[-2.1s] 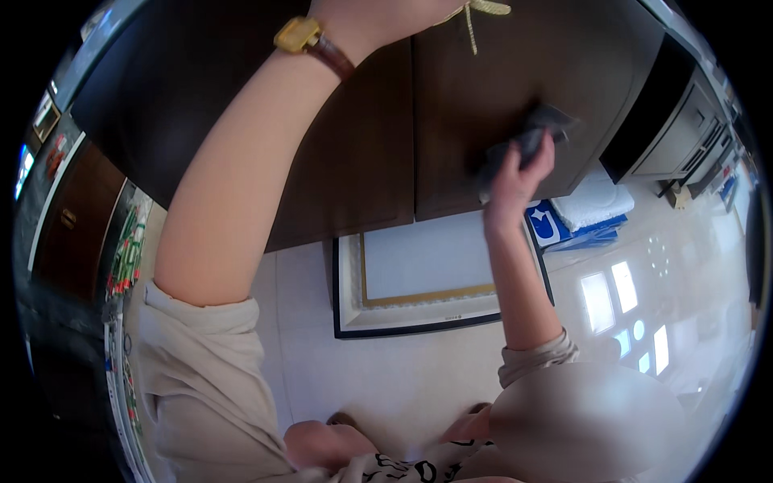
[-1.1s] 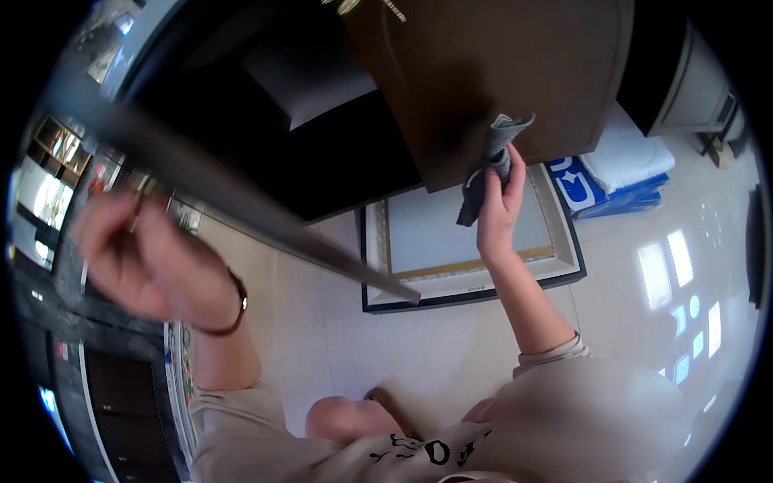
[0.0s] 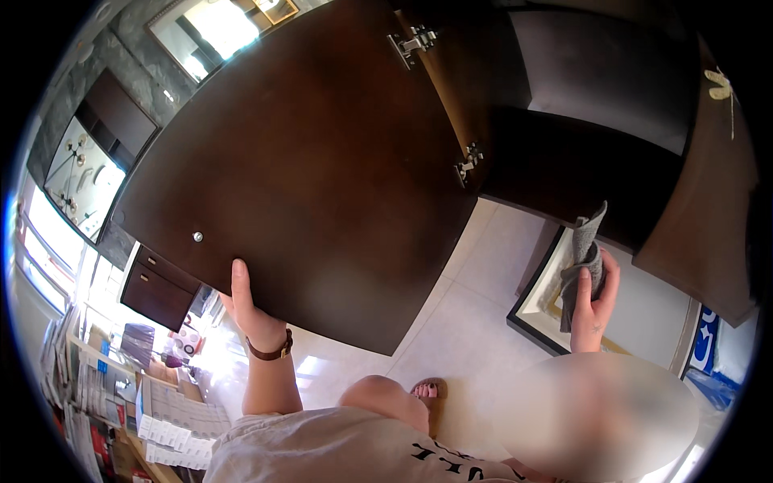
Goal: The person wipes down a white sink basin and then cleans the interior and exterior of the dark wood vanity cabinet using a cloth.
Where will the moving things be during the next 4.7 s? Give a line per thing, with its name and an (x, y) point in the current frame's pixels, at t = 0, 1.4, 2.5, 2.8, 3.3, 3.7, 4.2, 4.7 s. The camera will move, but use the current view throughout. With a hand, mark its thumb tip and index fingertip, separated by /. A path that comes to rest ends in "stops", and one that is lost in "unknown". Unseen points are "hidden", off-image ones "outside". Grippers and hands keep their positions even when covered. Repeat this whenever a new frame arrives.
gray cleaning cloth: (583, 256) hidden (400, 117) (263, 237) (322, 256) (413, 197) (446, 130) (458, 157)
dark wood cabinet door: (314, 181) (413, 55) (299, 230) (289, 197) (292, 205) (285, 203) (290, 196) (288, 195)
left hand: (234, 267)/(227, 234) (298, 301)/(280, 266) (237, 297)/(249, 243) (232, 296)/(248, 244) (242, 296)/(234, 263) (201, 291)/(212, 257) stops
right hand: (583, 273)/(593, 251) (191, 193)/(160, 192) (391, 89)/(389, 53) (281, 255)/(250, 247) (333, 286)/(310, 274) (395, 244)/(397, 213) (438, 148)/(451, 122) (449, 177)/(461, 151)

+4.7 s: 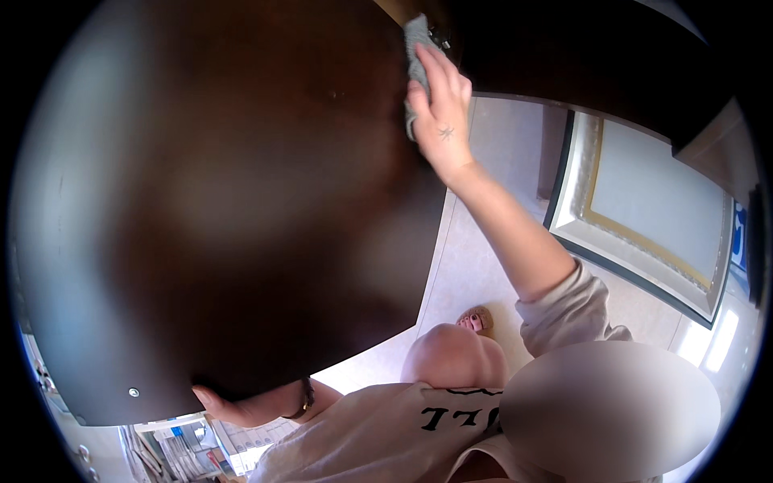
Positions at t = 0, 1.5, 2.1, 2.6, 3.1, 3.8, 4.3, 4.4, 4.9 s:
gray cleaning cloth: (417, 60) (384, 281) (195, 324) (487, 32) (487, 19) (593, 22) (639, 42) (613, 40) (486, 68)
dark wood cabinet door: (236, 193) (254, 219) (224, 179) (268, 171) (284, 169) (286, 174) (300, 173) (299, 170) (281, 180)
left hand: (193, 393)/(181, 343) (184, 373)/(176, 323) (192, 398)/(196, 330) (203, 379)/(197, 336) (210, 386)/(194, 368) (207, 379)/(194, 362) (217, 340)/(191, 370) (212, 347)/(184, 360) (226, 370)/(192, 352)
right hand: (414, 90)/(418, 51) (398, 305)/(377, 316) (277, 370)/(246, 345) (493, 67)/(486, 36) (478, 22)/(480, 9) (584, 10)/outside (625, 33)/(641, 32) (597, 32)/(612, 26) (480, 83)/(472, 65)

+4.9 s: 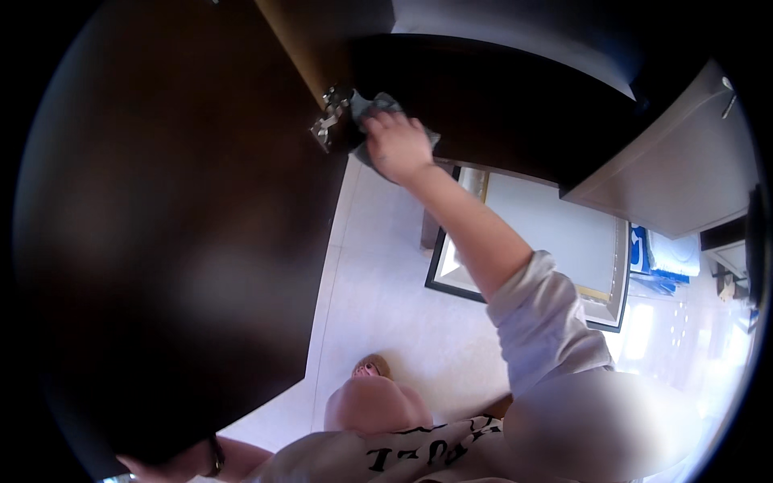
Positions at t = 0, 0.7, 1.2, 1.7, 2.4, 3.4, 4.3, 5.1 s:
gray cleaning cloth: (380, 123) (508, 111) (493, 94) (389, 74) (378, 104) (396, 110) (419, 95) (440, 115)
dark wood cabinet door: (169, 229) (186, 242) stops
left hand: (141, 443)/(104, 423) (446, 217)/(433, 171) (437, 168)/(426, 139) (462, 169)/(434, 141) (428, 165)/(435, 138) (459, 168)/(447, 142) (440, 167)/(433, 138) (458, 152)/(418, 124)
right hand: (373, 138)/(368, 119) (496, 125)/(510, 107) (476, 109)/(487, 94) (377, 76)/(381, 59) (364, 122)/(368, 100) (380, 132)/(377, 110) (407, 126)/(415, 119) (492, 115)/(507, 102)

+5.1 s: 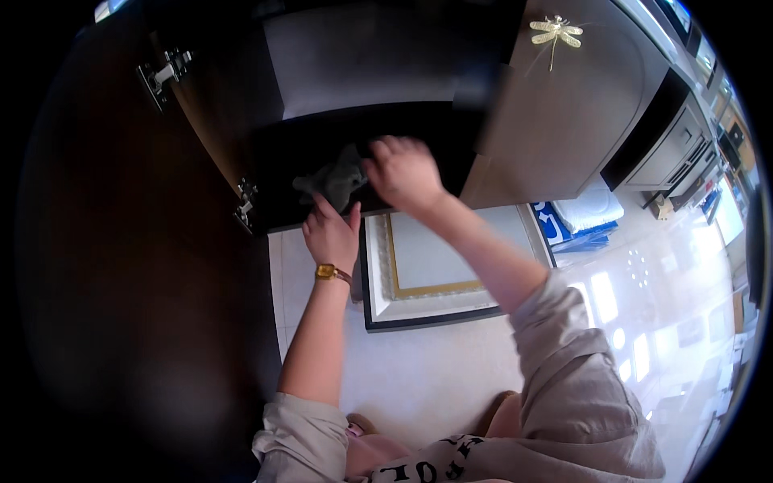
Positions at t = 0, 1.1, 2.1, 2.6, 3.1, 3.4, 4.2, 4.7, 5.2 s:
gray cleaning cloth: (335, 180) (391, 162) (643, 204) (621, 141) (647, 147) (669, 109) (734, 196) (692, 143) (668, 174)
dark wood cabinet door: (562, 109) (680, 222) (680, 196) stops
left hand: (358, 206)/(319, 193) (386, 178)/(377, 158) (614, 229)/(619, 196) (524, 203)/(526, 178) (530, 208)/(536, 184) (529, 207)/(534, 181) (528, 211)/(532, 183) (522, 210)/(531, 183) (521, 209)/(530, 181)
right hand: (375, 165)/(385, 150) (654, 302)/(658, 290) (632, 220)/(638, 202) (618, 176)/(619, 163) (652, 173)/(651, 160) (664, 129)/(665, 113) unknown

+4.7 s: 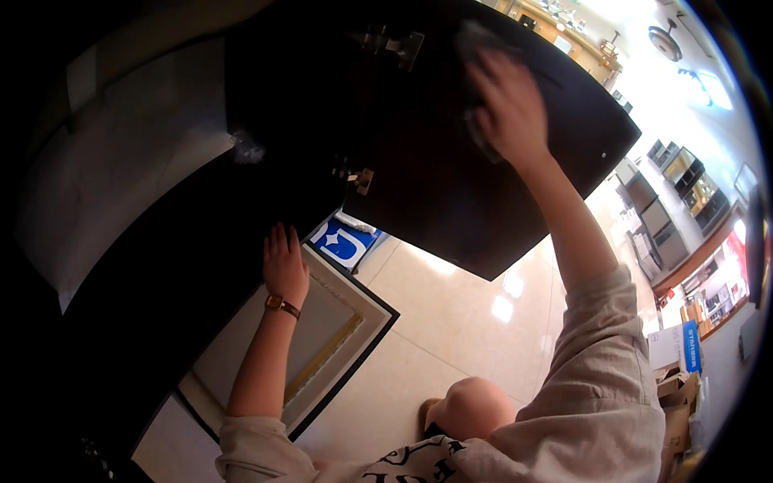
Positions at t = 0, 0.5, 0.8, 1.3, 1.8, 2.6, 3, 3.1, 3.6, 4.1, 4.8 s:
gray cleaning cloth: (483, 72) (456, 125) (430, 184) (375, 143) (464, 188) (422, 233) (551, 157) (513, 167) (603, 158) (412, 173) hidden
left hand: (300, 260)/(292, 227) (298, 259)/(290, 226) (300, 256)/(292, 226) (308, 243)/(295, 225) (302, 244)/(291, 226) (300, 244)/(291, 224) (299, 244)/(288, 225) (302, 241)/(289, 223) (301, 242)/(286, 227) (302, 240)/(291, 231) (308, 236)/(298, 235)
right hand: (491, 106)/(480, 67) (461, 179)/(456, 139) (453, 217)/(435, 194) (388, 177)/(373, 149) (476, 216)/(461, 194) (434, 259)/(415, 245) (537, 169)/(546, 145) (505, 189)/(500, 167) (592, 170)/(604, 147) (426, 200)/(408, 181) (315, 65)/(312, 48)

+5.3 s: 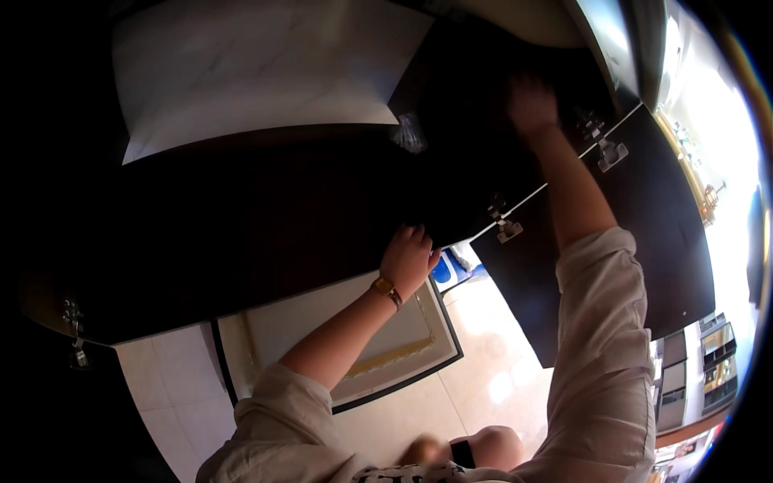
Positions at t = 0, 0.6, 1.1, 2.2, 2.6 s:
gray cleaning cloth: hidden hidden (493, 122) (422, 173) (420, 170)
left hand: (439, 250)/(423, 240) (445, 258)/(428, 245) (436, 256)/(427, 237) (407, 162)/(417, 133) (386, 139)/(389, 133)
right hand: (512, 97)/(509, 79) (477, 95)/(471, 78) (498, 139)/(489, 114) (413, 179)/(422, 166) (412, 177)/(421, 161)

